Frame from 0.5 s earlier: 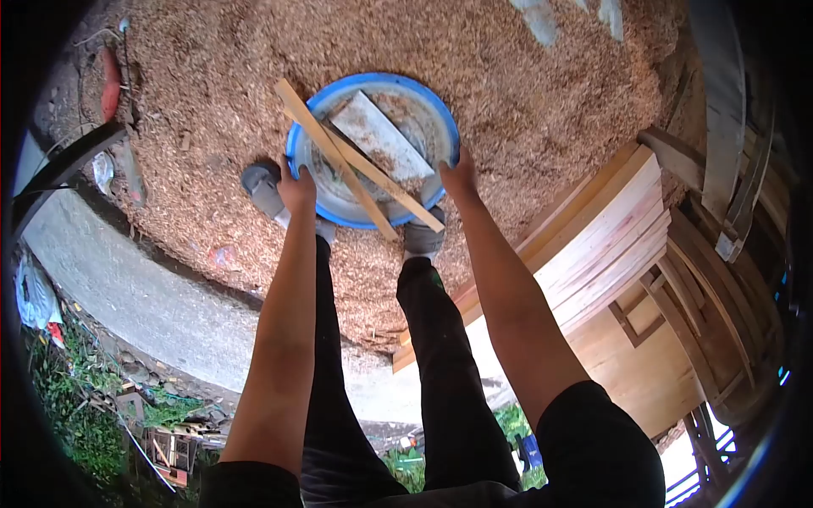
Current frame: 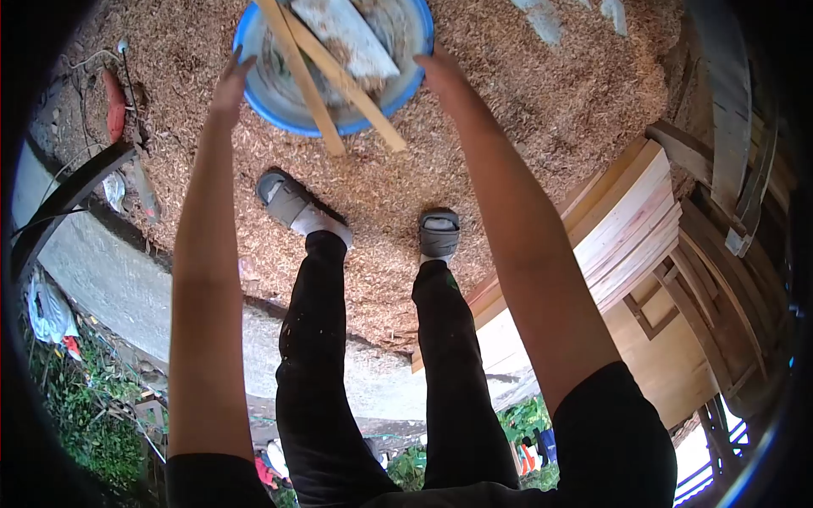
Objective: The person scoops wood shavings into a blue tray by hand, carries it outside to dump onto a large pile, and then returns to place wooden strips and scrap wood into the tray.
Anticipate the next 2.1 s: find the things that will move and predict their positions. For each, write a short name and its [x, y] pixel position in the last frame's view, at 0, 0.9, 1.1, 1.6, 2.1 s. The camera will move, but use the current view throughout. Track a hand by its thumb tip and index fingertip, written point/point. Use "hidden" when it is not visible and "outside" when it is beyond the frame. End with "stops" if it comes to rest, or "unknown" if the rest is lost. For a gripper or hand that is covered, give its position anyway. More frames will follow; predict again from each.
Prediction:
round blue tray: [333, 53] [336, 15] stops
short white scrap board: [540, 18] [540, 18] [540, 18] [532, 4] [487, 4]
left hand: [255, 56]/[241, 46] [431, 36]/[431, 26] [475, 0]/outside outside outside
right hand: [411, 59]/[413, 50] [522, 74]/[526, 75] [527, 62]/[540, 61] [537, 50]/[551, 55] [495, 38]/[521, 19]

